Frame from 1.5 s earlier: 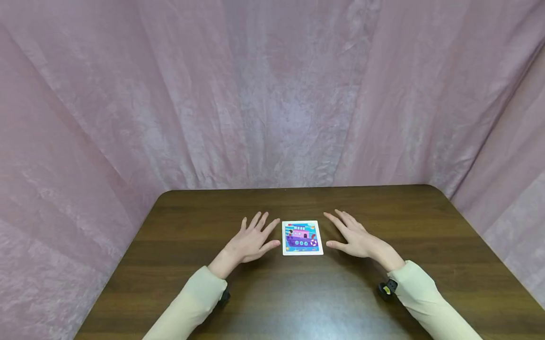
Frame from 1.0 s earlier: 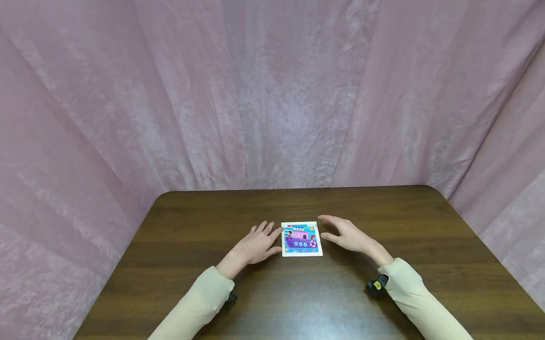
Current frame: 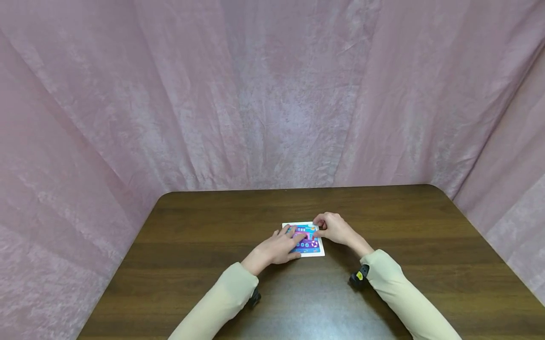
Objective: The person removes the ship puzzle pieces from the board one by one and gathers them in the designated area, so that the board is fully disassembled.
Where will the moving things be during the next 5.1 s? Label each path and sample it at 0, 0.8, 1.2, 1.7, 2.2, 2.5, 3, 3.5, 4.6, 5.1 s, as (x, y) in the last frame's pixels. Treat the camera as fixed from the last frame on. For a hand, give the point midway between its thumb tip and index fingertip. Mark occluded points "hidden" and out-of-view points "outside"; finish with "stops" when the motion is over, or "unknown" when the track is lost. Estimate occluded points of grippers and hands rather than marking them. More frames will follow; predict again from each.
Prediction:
light blue corner puzzle piece with sun and cloud: (312, 229) (311, 228) (310, 228) (313, 225) (318, 224) (321, 223) (323, 223) stops
right hand: (311, 229) (310, 229) (309, 224) (312, 220) (318, 219) (320, 218) (323, 218) (328, 217) (328, 219) (320, 223)

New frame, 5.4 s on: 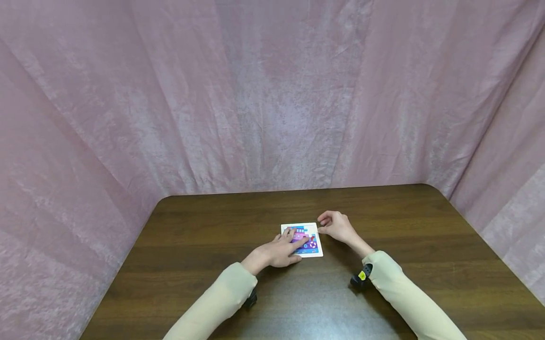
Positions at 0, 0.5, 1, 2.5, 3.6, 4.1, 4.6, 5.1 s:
blue and pink puzzle piece with cabin windows: (299, 230) (299, 230) (299, 230) (299, 229) (300, 229) (304, 228) (310, 228) (313, 228)
right hand: (316, 225) (313, 229) (310, 230) (304, 231) (304, 230) (307, 227) (312, 227) (316, 226)

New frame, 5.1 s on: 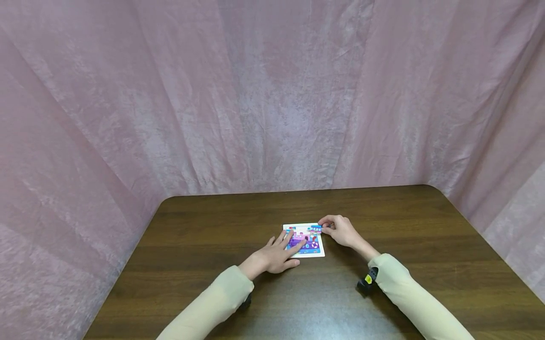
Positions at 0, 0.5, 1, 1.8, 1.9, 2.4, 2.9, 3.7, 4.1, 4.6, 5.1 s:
blue and pink puzzle piece with cabin windows: (315, 229) (320, 228) (327, 226) (338, 225) (338, 225) (342, 223) stops
right hand: (318, 226) (323, 225) (328, 223) (339, 220) (340, 220) (345, 219) (348, 218) (346, 218) (336, 220) (323, 228) (313, 236)

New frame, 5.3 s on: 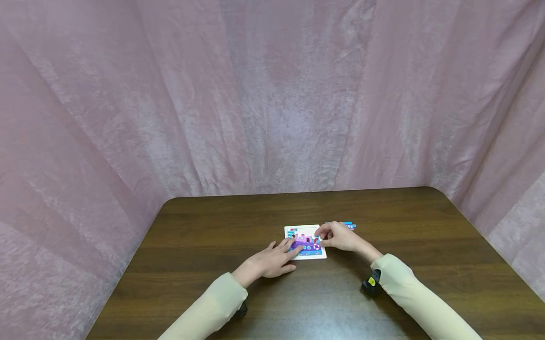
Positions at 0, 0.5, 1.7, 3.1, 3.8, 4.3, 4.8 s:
right hand: (314, 240) (310, 237) (295, 232) stops

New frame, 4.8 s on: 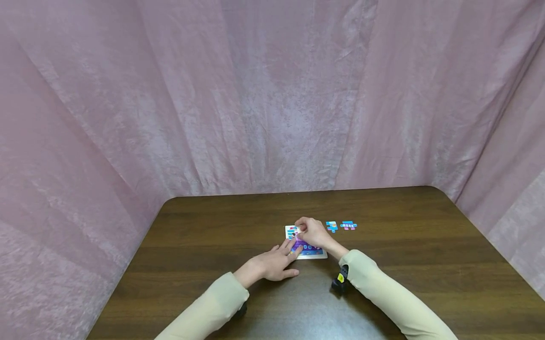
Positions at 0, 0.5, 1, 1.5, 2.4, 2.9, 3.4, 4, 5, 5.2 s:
teal corner puzzle piece with red and white marks: (292, 232) (294, 232) (305, 229) (315, 230) (333, 226) (344, 223) (355, 222) (365, 222) stops
right hand: (294, 230) (295, 229) (305, 222) (314, 223) (333, 220) (343, 217) (354, 215) (364, 217) (362, 218) (360, 215)

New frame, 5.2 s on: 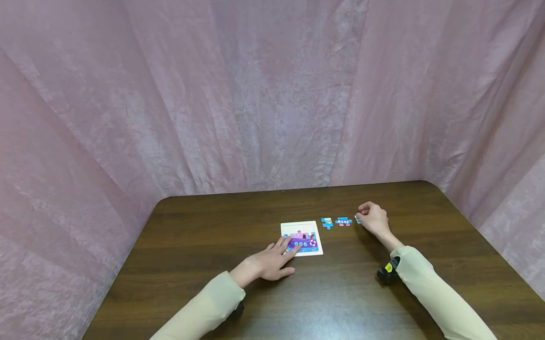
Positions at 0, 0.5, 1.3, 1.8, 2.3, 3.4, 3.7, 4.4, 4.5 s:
pink, purple and blue edge puzzle piece: (310, 236) (310, 236) (310, 237) (311, 235) (312, 233) (332, 236) stops
right hand: (355, 212) (333, 217) (310, 237) (310, 235) (312, 228) (330, 233) (330, 234) (325, 231) (324, 231)

